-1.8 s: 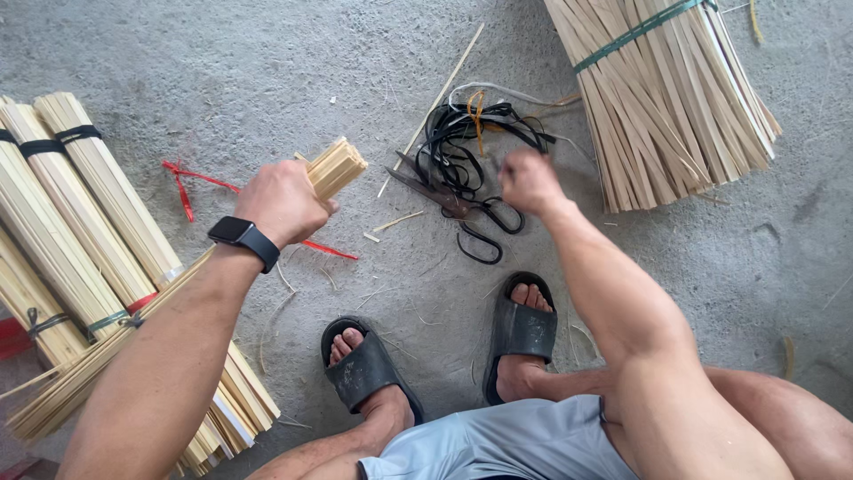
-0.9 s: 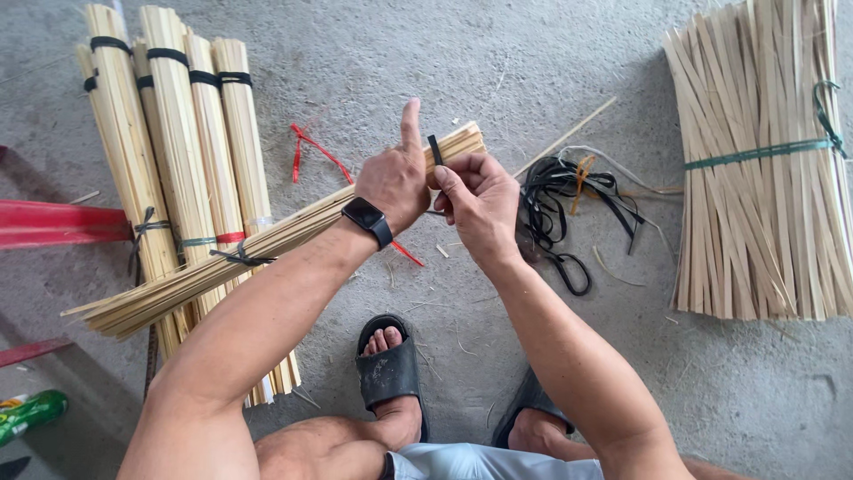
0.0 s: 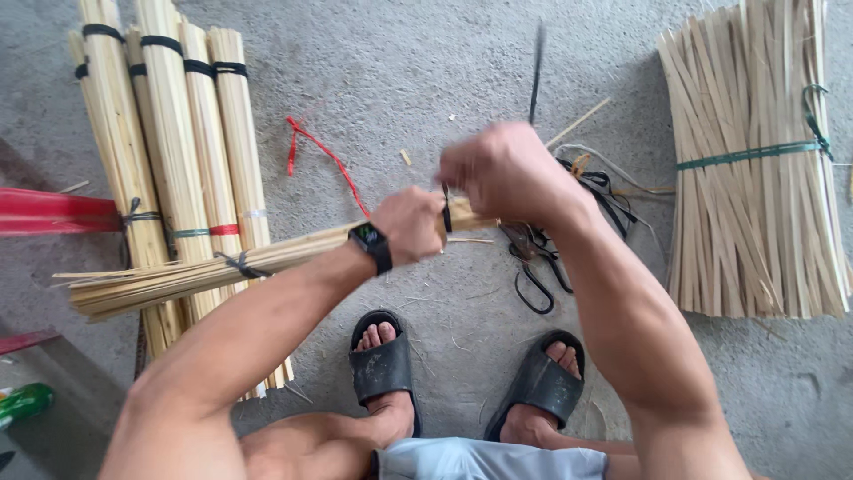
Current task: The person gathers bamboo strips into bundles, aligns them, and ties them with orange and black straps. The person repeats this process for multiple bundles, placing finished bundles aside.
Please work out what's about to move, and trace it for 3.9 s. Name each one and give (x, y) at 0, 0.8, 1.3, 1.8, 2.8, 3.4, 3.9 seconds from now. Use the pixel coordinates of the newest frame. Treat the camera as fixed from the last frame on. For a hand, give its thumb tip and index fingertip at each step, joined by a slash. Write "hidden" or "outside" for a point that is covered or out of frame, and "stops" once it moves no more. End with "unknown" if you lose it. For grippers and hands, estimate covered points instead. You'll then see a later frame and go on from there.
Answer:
long pale bamboo strip bundle: (287, 256) (280, 221) (260, 188) (279, 238) (283, 230) (276, 237) (271, 229)
black strap: (446, 207) (436, 170) (422, 147) (453, 208) (441, 158) (425, 150) (436, 148)
left hand: (436, 220)/(433, 213) (455, 174)/(439, 142) (427, 114)/(403, 78) (457, 230)/(430, 176) (456, 181)/(441, 126) (452, 166)/(428, 134) (427, 159)/(414, 136)
right hand: (461, 187)/(463, 190) (462, 241)/(474, 244) (500, 273)/(516, 291) (482, 194)/(484, 182) (459, 190)/(462, 181) (465, 240)/(483, 251) (491, 223)/(507, 223)

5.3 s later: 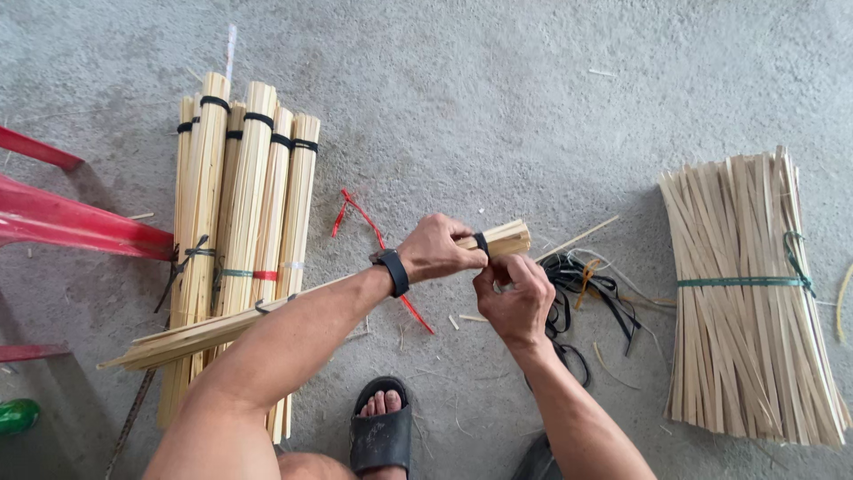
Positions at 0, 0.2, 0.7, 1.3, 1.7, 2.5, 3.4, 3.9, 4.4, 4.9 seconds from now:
long pale bamboo strip bundle: (323, 296) (327, 293) (526, 187) (436, 177) (449, 175) (448, 171) (426, 197) (439, 179) (492, 180) (506, 186)
black strap: (481, 245) (478, 238) (683, 137) hidden hidden hidden hidden hidden hidden hidden
left hand: (482, 257)/(470, 251) (471, 238)/(472, 237) (383, 291)/(392, 244) (444, 244)/(441, 238) (453, 246)/(449, 234) (464, 216)/(459, 205) (457, 221)/(447, 224) (466, 210)/(453, 205) (476, 248)/(465, 240) (466, 261)/(461, 251)
right hand: (486, 264)/(493, 263) (463, 275)/(475, 267) (601, 173)/(564, 160) (379, 153)/(388, 163) (368, 152)/(377, 161) (418, 284)/(409, 273) (394, 300)/(405, 280) (406, 301)/(416, 276) (418, 178)/(437, 158) (423, 189)/(439, 185)

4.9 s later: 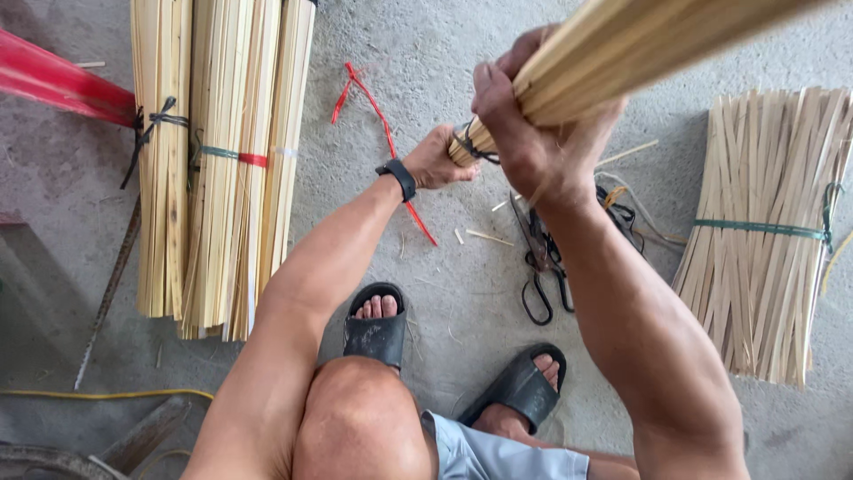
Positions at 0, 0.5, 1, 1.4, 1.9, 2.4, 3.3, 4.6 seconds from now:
long pale bamboo strip bundle: (553, 87) (543, 80) (303, 37) (185, 84) stops
left hand: (485, 172)/(482, 159) (481, 169)/(476, 157) (300, 166)/(268, 132) (237, 192)/(110, 172) outside unknown
right hand: (487, 67)/(510, 63) (466, 60)/(498, 42) (472, 112)/(481, 108) (363, 125)/(363, 129) outside unknown

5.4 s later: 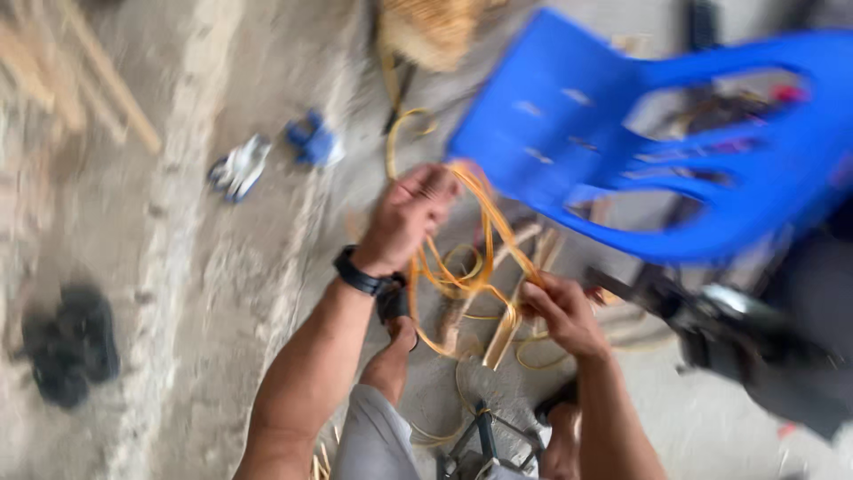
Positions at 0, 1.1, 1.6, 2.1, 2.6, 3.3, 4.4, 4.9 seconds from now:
orange plastic strap: (507, 247) outside outside outside outside stops
orange plastic strap: (446, 273) outside outside outside outside outside outside outside
left hand: (444, 176)/(458, 192) outside outside outside outside outside outside unknown
right hand: (536, 293)/(529, 303) outside outside unknown

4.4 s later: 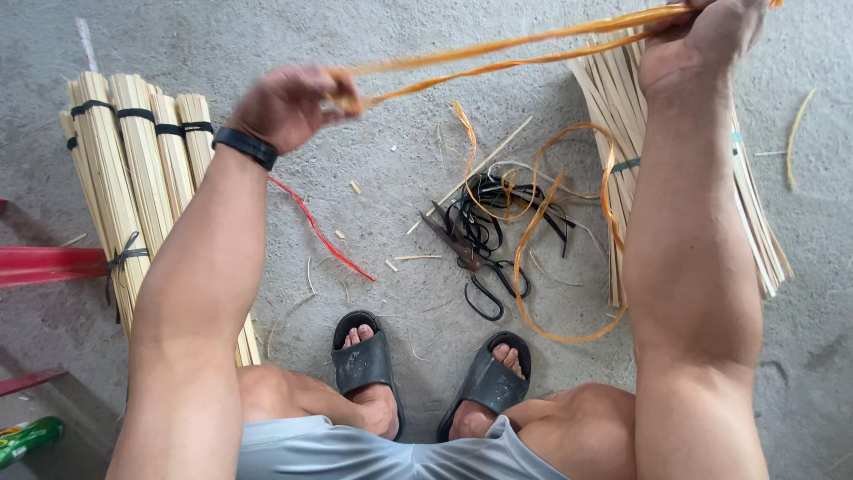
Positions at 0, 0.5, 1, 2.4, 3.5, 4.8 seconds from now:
orange plastic strap: (507, 53) (396, 142) (300, 219) (406, 267) (378, 267) (381, 265)
green strap: (629, 163) (629, 163) (629, 163) (629, 163) (721, 133) (689, 235)

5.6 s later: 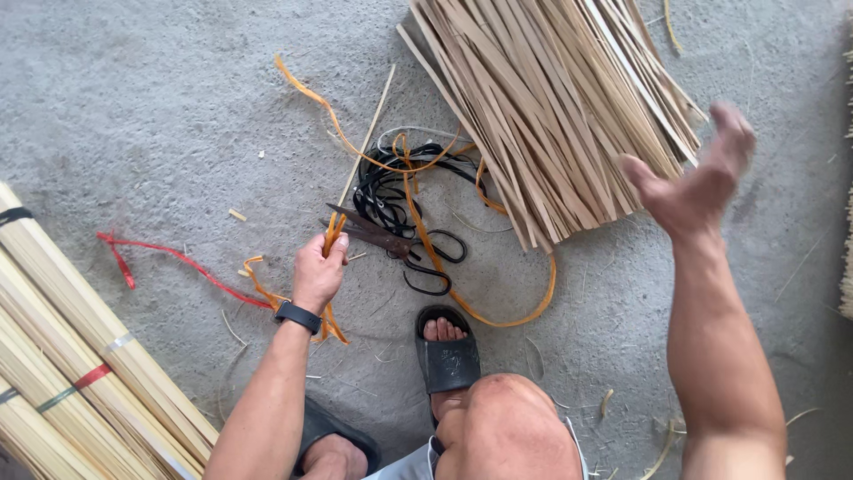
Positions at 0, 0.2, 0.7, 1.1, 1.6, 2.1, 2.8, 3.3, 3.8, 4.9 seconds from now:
orange plastic strap: (307, 300) (302, 305) (303, 340) (302, 358) stops
handful of flat tan bamboo strips: hidden hidden (632, 70) (716, 73) (423, 217) (407, 233) (406, 225) (393, 232) stops
few flat tan bamboo strips: hidden hidden hidden hidden hidden hidden (405, 168) (580, 65) (552, 120) (552, 120)
left hand: (346, 236)/(346, 245) (349, 246)/(350, 254) (377, 291)/(372, 290) (435, 270)/(368, 214) (452, 220)/(454, 203) (419, 246)/(430, 218) (426, 239)/(427, 213) (411, 243)/(418, 213) (403, 254)/(422, 212) (418, 238)/(420, 209)
right hand: (627, 157)/(709, 108) (539, 121)/(645, 31) (610, 80)/(646, 54) (671, 74)/(725, 23) (459, 278)/(478, 225) (442, 266)/(464, 226) (465, 264)/(469, 269) (589, 165)/(599, 188) (445, 261)/(449, 255) (622, 289)/(615, 292)

